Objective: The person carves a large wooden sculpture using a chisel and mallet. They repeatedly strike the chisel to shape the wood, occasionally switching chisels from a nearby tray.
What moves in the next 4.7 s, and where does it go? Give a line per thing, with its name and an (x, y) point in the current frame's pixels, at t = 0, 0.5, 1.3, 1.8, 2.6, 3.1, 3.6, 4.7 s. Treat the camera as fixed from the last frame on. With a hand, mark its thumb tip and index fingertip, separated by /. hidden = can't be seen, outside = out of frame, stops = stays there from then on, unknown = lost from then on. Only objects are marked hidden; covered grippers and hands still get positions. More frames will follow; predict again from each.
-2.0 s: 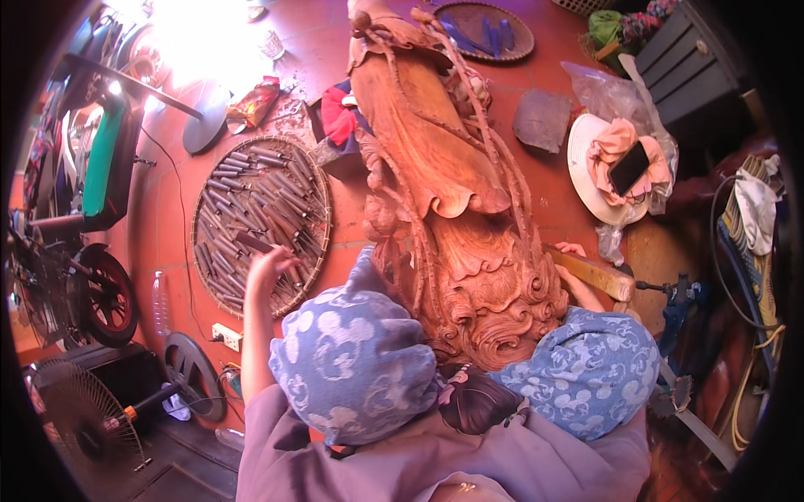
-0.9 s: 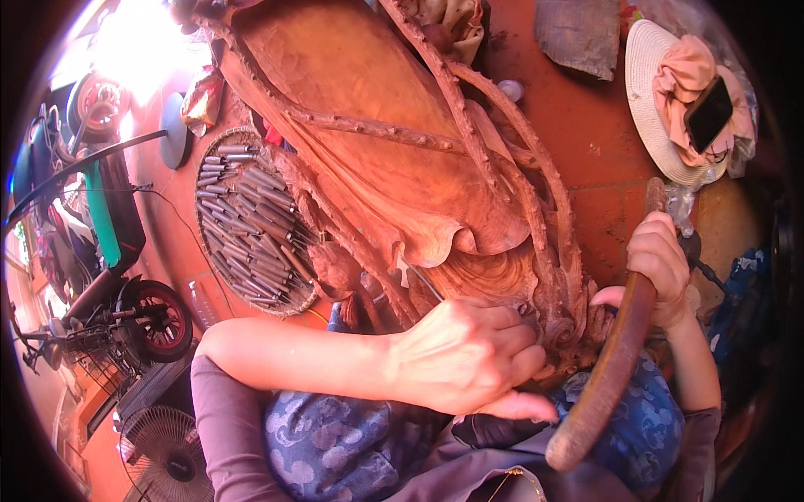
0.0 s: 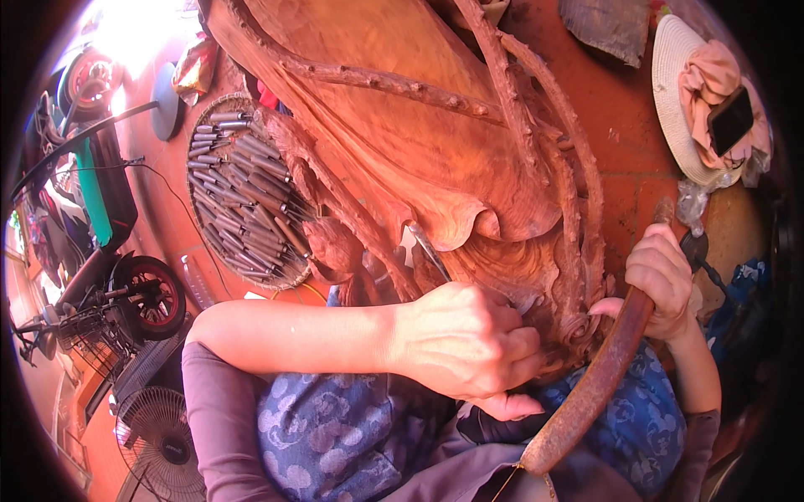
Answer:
long wooden mallet: (613, 355) (612, 355) (610, 350) (610, 349) (609, 347) (630, 354) (649, 340) (666, 340)
narrow wooden-handled chisel: (436, 260) (437, 264) (436, 258) (438, 259) (438, 258) (441, 252) (446, 246) (454, 235)
left hand: (524, 406)/(497, 362) (521, 410)/(495, 367) (521, 404)/(492, 363) (522, 407)/(493, 363) (525, 411)/(502, 362) (546, 407)/(522, 353) (559, 397)/(533, 350) (601, 352)/(559, 311)
right hand: (593, 315)/(630, 280) (594, 314)/(631, 281) (594, 313)/(629, 284) (595, 312)/(629, 282) (595, 311)/(629, 284) (601, 298)/(641, 273) (609, 275)/(653, 254) (629, 246)/(657, 256)

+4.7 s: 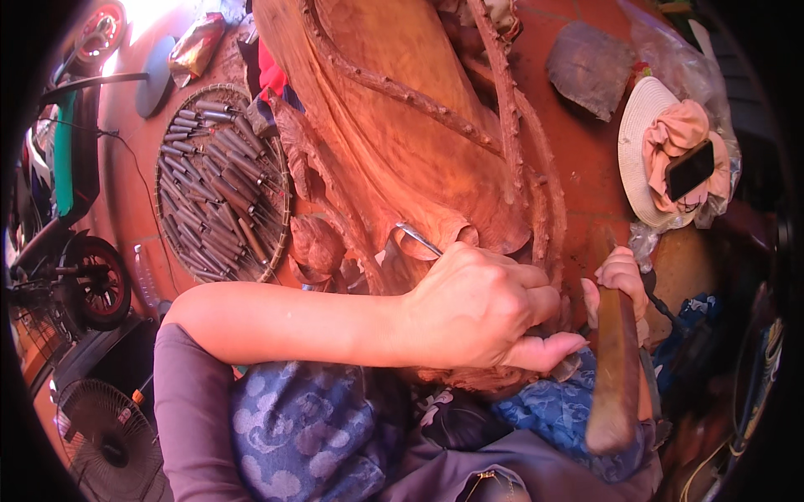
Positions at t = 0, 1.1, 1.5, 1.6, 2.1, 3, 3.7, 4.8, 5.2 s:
long wooden mallet: (616, 351) (590, 329) (583, 349) (580, 349) (578, 362) (601, 340) (606, 325) (598, 338) (603, 339)
narrow wooden-handled chisel: (430, 246) (406, 241) (415, 268) (412, 267) (406, 266) (422, 249) (424, 243) (427, 255) (430, 253)
left hand: (562, 351)/(522, 317) (534, 354)/(498, 326) (512, 393)/(487, 366) (508, 390)/(482, 362) (500, 390)/(470, 361) (557, 349)/(513, 327) (554, 332)/(516, 314) (536, 383)/(506, 346) (553, 376)/(517, 340)
right hand: (580, 271)/(606, 279) (573, 261)/(596, 266) (561, 278)/(585, 275) (560, 279)/(584, 277) (560, 286)/(587, 288) (581, 259)/(609, 263) (581, 255)/(607, 260) (566, 273)/(597, 270) (574, 272)/(606, 271)

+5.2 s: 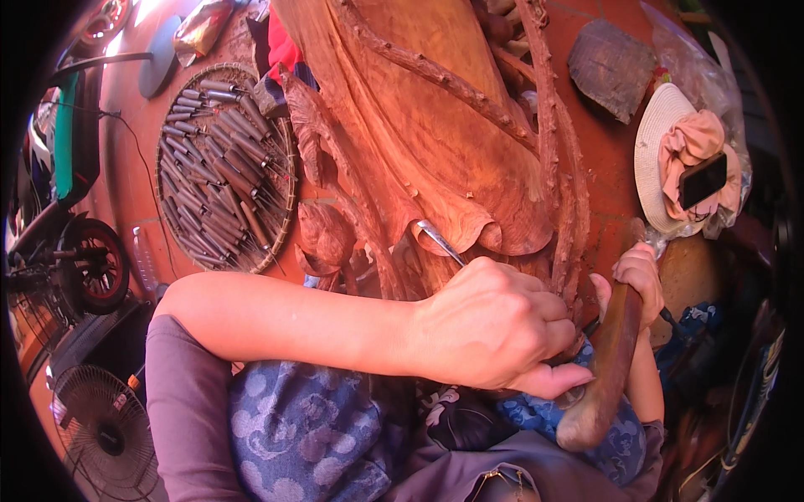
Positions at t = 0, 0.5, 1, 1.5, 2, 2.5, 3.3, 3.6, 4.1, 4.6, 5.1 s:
long wooden mallet: (613, 346) (631, 343) (626, 347) (623, 354) (636, 354) (639, 356) (619, 333) (624, 339) (622, 336) (618, 329) (640, 329)
narrow wooden-handled chisel: (448, 250) (451, 242) (458, 254) (453, 249) (454, 242) (456, 242) (443, 242) (442, 236) (441, 231) (428, 207) (443, 260)
left hand: (567, 384)/(534, 345) (583, 370)/(540, 336) (554, 406)/(525, 357) (571, 386)/(534, 346) (589, 372)/(545, 337) (596, 373)/(571, 318) (578, 368)/(542, 328) (572, 352)/(533, 322) (566, 350)/(524, 313) (555, 336)/(514, 300) (544, 408)/(542, 359)
right hand: (589, 276)/(621, 278) (602, 268)/(631, 272) (587, 276)/(621, 275) (587, 281)/(616, 283) (595, 277)/(624, 281) (594, 280)/(623, 283) (596, 263)/(619, 272) (596, 259)/(622, 269) (605, 250)/(629, 262) (602, 245)/(626, 258) (594, 268)/(619, 267)

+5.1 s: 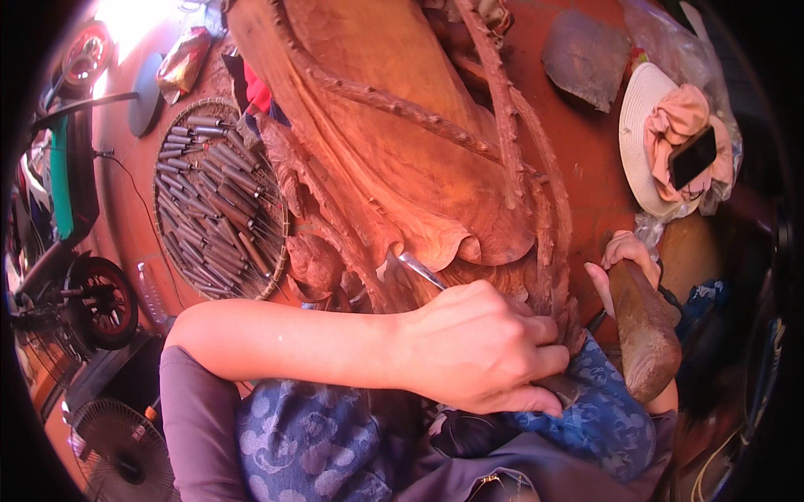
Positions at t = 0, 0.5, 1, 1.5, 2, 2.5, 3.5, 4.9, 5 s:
long wooden mallet: (641, 320) (617, 335) (621, 332) (637, 345) (642, 350) (639, 363) (623, 361) (610, 332) (637, 326)
narrow wooden-handled chisel: (430, 276) (432, 276) (431, 263) (434, 254) (429, 254) (419, 252) (414, 241) (371, 296) (291, 261)
left hand: (543, 411)/(537, 363) (552, 408)/(528, 357) (560, 397)/(522, 348) (579, 382)/(546, 341) (579, 394)/(534, 337) (557, 399)/(509, 342) (525, 375)/(481, 331) (523, 371)/(519, 332) (465, 271)/(457, 224)
right hand: (588, 264)/(612, 260) (576, 273)/(604, 270) (577, 276)/(604, 272) (592, 281)/(622, 279) (598, 277)/(626, 280) (596, 285)/(624, 290) (592, 280)/(627, 285) (594, 267)/(612, 270) (595, 271)/(618, 268)

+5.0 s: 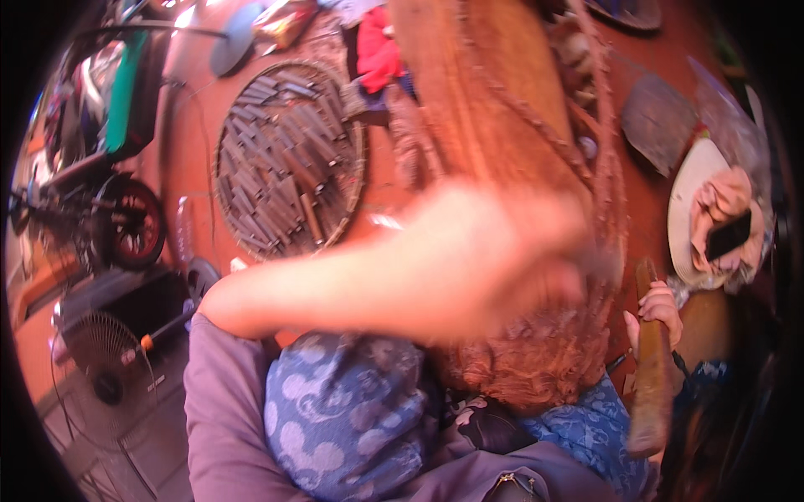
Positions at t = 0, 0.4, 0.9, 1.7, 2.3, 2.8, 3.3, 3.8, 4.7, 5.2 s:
long wooden mallet: (652, 370) (660, 313) (672, 305) (673, 321) (659, 332) (647, 330) (642, 335) (656, 366) (636, 377) (640, 374)
narrow wooden-handled chisel: (394, 225) (289, 155) hidden hidden hidden hidden hidden hidden hidden hidden
wide wooden-handled chisel: hidden hidden hidden (254, 240) (271, 207) (284, 82) (496, 286) (497, 267) (505, 252) (500, 248)
left hand: (547, 270)/(547, 231) (295, 141)/(287, 159) (302, 183)/(286, 185) (254, 232)/(256, 233) (275, 207)/(271, 213) (273, 112)/(285, 106) (554, 417)/(567, 389) (572, 407)/(576, 362) (609, 368)/(590, 328) (599, 363)/(579, 324)
right hand: (626, 313)/(647, 314) (618, 302)/(634, 288) (632, 292)/(641, 279) (624, 308)/(636, 295) (612, 307)/(628, 293) (604, 308)/(621, 292) (599, 314)/(618, 300) (609, 320)/(631, 313) (618, 305)/(639, 314) (612, 303)/(632, 309)

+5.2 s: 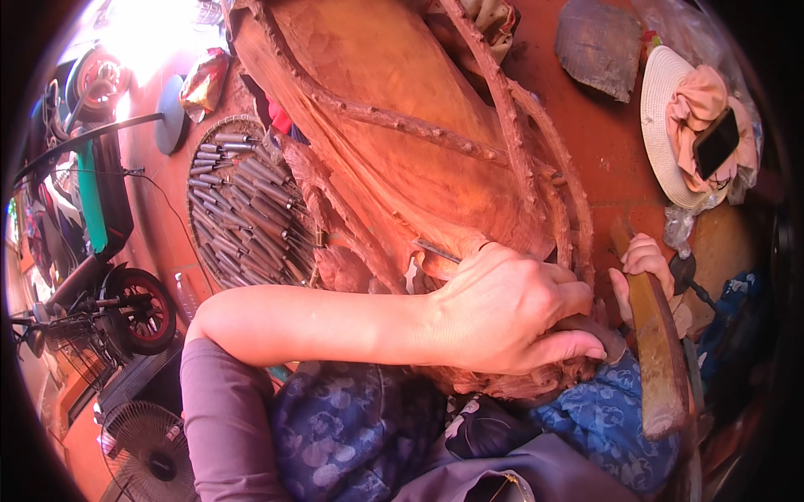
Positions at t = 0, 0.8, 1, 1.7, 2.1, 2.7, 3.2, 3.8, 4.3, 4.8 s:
long wooden mallet: (655, 336) (647, 331) (649, 333) (651, 327) (634, 322) (657, 325) (661, 328) (649, 321) (647, 326) (659, 325)
wide wooden-handled chisel: (446, 255) (451, 271) (453, 265) (446, 255) (447, 250) (455, 259) (457, 252) (448, 248) (444, 238) (460, 255)
left hand: (587, 354)/(558, 311) (583, 393)/(570, 347) (590, 381)/(576, 335) (595, 346)/(579, 301) (591, 342)/(568, 301) (596, 368)/(579, 324) (606, 339)/(591, 296) (593, 335)/(567, 297) (583, 353)/(563, 309) (595, 364)/(568, 322)

